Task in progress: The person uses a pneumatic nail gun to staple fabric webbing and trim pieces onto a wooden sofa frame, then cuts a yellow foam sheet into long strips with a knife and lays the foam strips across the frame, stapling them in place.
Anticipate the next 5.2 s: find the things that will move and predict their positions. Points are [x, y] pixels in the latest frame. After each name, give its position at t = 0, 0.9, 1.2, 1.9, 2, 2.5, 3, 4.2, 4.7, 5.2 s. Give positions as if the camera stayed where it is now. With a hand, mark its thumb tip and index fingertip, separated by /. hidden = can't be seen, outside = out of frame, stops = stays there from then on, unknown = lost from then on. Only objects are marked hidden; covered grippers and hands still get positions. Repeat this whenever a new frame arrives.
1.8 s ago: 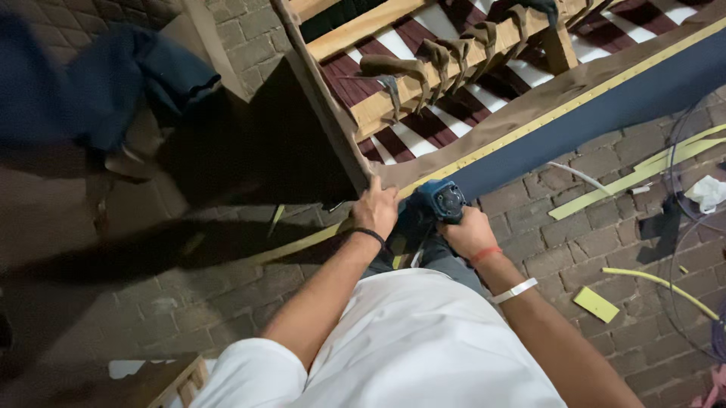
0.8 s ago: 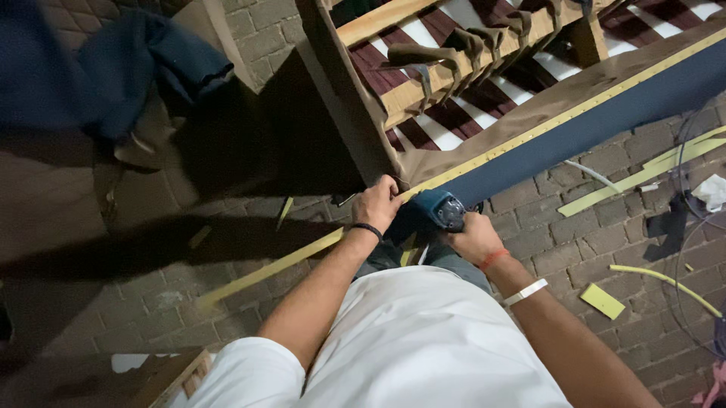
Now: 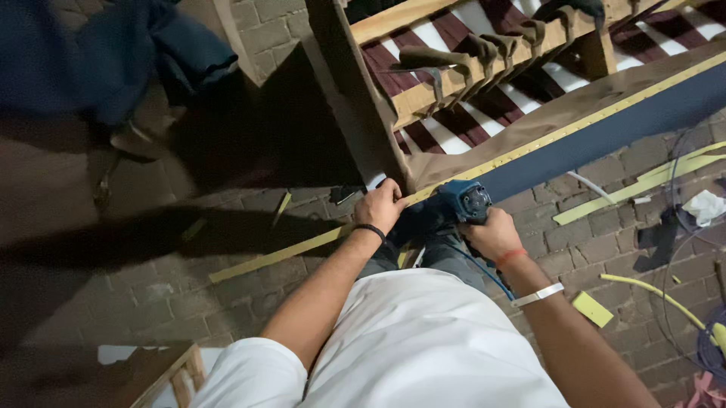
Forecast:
blue pneumatic staple gun: [462, 204] [447, 224] [442, 215] [439, 221] [440, 220] [439, 214] [435, 213] [463, 210] [451, 222] [466, 222]
long yellow trim strip: [304, 246] [310, 240] [300, 246] [313, 236] [312, 236] [312, 236] [306, 236] [282, 209] [304, 225] [313, 224]
left hand: [408, 200]/[395, 196] [406, 204]/[405, 202] [406, 204]/[403, 199] [406, 207]/[393, 207] [407, 205]/[394, 206] [407, 207]/[392, 207] [392, 204]/[383, 207] [367, 170]/[359, 172] [382, 187]/[376, 187] [390, 191]/[382, 192]
right hand: [461, 227]/[471, 225] [469, 243]/[461, 219] [460, 231]/[462, 216] [465, 228]/[446, 203] [461, 226]/[442, 202] [462, 217]/[452, 204] [458, 223]/[447, 204] [463, 234]/[471, 229] [449, 242]/[461, 240] [462, 242]/[468, 243]

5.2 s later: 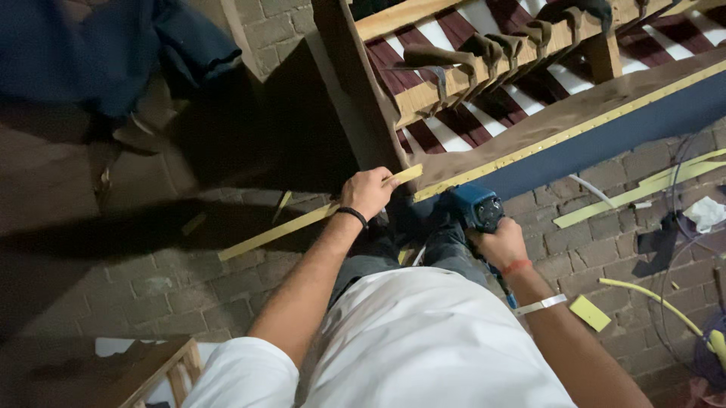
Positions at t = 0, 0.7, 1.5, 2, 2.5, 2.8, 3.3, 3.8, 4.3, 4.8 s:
blue pneumatic staple gun: [474, 211] [499, 205] [541, 201] [603, 182] [582, 134] [558, 122] [563, 131] [555, 28] [502, 21] [501, 20]
long yellow trim strip: [321, 212] [329, 210] [345, 208] [361, 215] [331, 251] [363, 189] hidden hidden hidden hidden
left hand: [398, 179]/[390, 180] [410, 181]/[403, 182] [431, 186]/[421, 183] [458, 180]/[448, 177] [404, 194]/[389, 198] [377, 196]/[361, 190] [452, 69]/[426, 68] [448, 84]/[433, 84] [457, 84]/[445, 90] [443, 88]/[434, 90]
right hand: [470, 231]/[476, 232] [488, 227]/[496, 235] [525, 214]/[525, 211] [586, 195]/[588, 187] [563, 147]/[572, 133] [543, 134]/[547, 123] [555, 145]/[566, 131] [541, 31]/[536, 41] [479, 34]/[495, 32] [481, 25]/[486, 36]

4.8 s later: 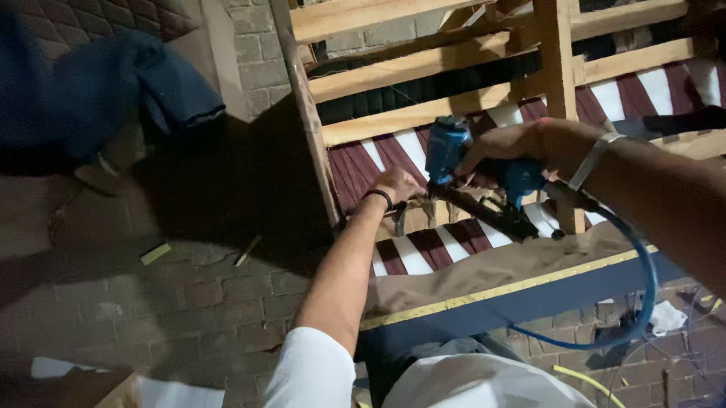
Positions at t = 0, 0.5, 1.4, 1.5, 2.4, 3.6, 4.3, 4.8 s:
blue pneumatic staple gun: [479, 170] [463, 173] [475, 172] [522, 162] [508, 178] [529, 179] [575, 177] [635, 174]
left hand: [424, 192]/[416, 189] [397, 197]/[392, 188] [409, 177]/[403, 183] [434, 177]/[428, 182] [467, 200]/[467, 195] [491, 186]/[484, 186] [517, 178]/[504, 167] [547, 172]/[528, 172]
right hand: [459, 172]/[464, 179] [443, 173]/[452, 181] [454, 172]/[461, 180] [502, 165]/[508, 171] [486, 182]/[491, 189] [512, 185]/[521, 191] [547, 181]/[554, 188] [610, 172]/[610, 183]

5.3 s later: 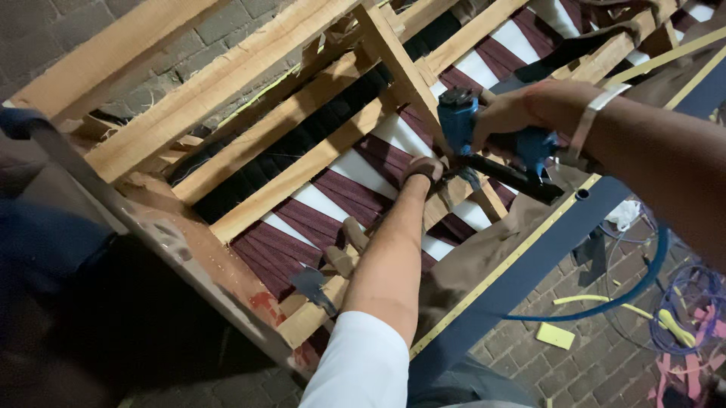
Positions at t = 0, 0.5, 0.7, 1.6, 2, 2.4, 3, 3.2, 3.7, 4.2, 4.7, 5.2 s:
blue pneumatic staple gun: [490, 141] [472, 143] [542, 118] [482, 98] [468, 98] [535, 58] [521, 77] [599, 37] outside outside outside outside
left hand: [438, 155]/[431, 160] [431, 159]/[420, 158] [403, 140]/[394, 140] [426, 141]/[420, 132] [415, 137]/[412, 135] [444, 128]/[456, 119] [444, 130]/[449, 126] [436, 122]/[440, 114] [542, 41]/[513, 65] [497, 74]/[484, 82] [554, 22]/[528, 49] [529, 56]/[512, 61]
right hand: [472, 151]/[481, 131] [458, 155]/[471, 131] [525, 125]/[529, 124] [466, 93]/[471, 104] [456, 102]/[465, 108] [521, 56]/[522, 66] [504, 78]/[508, 85] [585, 33]/[588, 41] outside [586, 5]/[594, 9] outside outside

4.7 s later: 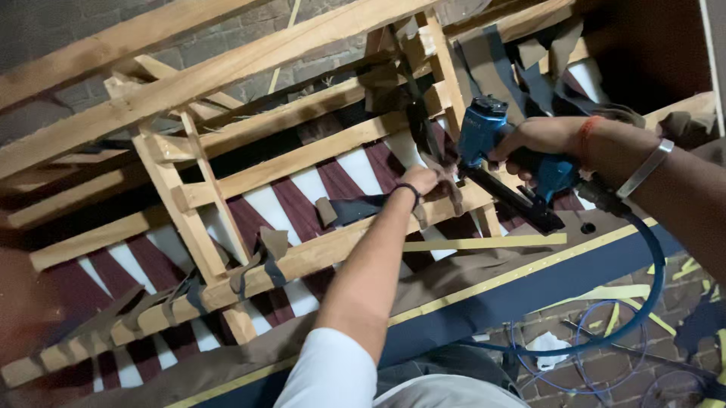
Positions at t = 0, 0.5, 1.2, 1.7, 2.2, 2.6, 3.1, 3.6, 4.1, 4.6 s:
blue pneumatic staple gun: [510, 159] [482, 168] [486, 192] [496, 197] outside outside [700, 77] [699, 73] [660, 81] [644, 84]
left hand: [452, 164]/[432, 177] [443, 181]/[430, 178] [418, 228]/[393, 184] [412, 235]/[395, 181] [446, 186]/[431, 169] [621, 126]/[626, 117] [557, 108]/[550, 110] [531, 80]/[523, 85] [557, 79]/[545, 80] [522, 128]/[513, 119]
right hand: [489, 159]/[493, 171] [464, 173]/[475, 179] [476, 207]/[479, 197] [487, 205]/[489, 193] outside outside [685, 80]/[685, 87] [680, 75]/[694, 80] [648, 86]/[655, 87] [632, 90]/[629, 102]

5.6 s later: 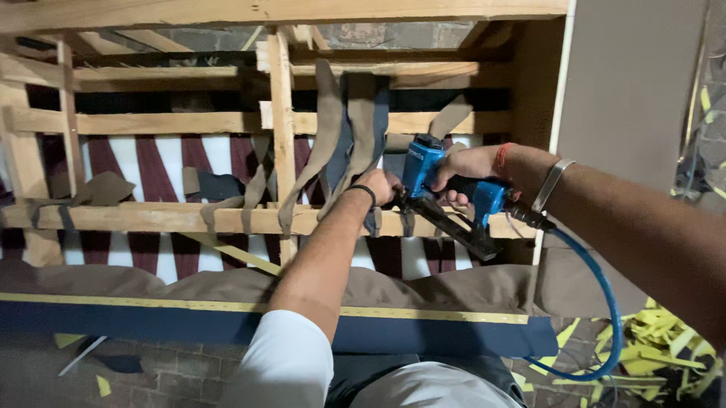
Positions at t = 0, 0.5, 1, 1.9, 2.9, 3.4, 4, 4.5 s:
blue pneumatic staple gun: [446, 190] [435, 185] [416, 182] [415, 182] [364, 181] [372, 183] [331, 179] [325, 173]
long curved tan fabric strap: [324, 136] [324, 136] [333, 143] [336, 148] [335, 146] [313, 118] stops
tan and navy fabric strap: [363, 136] [367, 151] [357, 152] [332, 122] stops
left hand: [393, 195]/[404, 190] [385, 195]/[366, 193] [372, 167]/[355, 147] [371, 174]/[355, 172] [345, 182]/[345, 184] [309, 149]/[315, 138] [300, 206]/[295, 195] [280, 197]/[277, 165]
right hand: [426, 192]/[433, 198] [418, 184]/[423, 188] [402, 183]/[409, 186] [399, 183]/[406, 184] [351, 181]/[358, 188] [364, 177]/[364, 184] [320, 176]/[325, 184] [309, 171]/[313, 176]

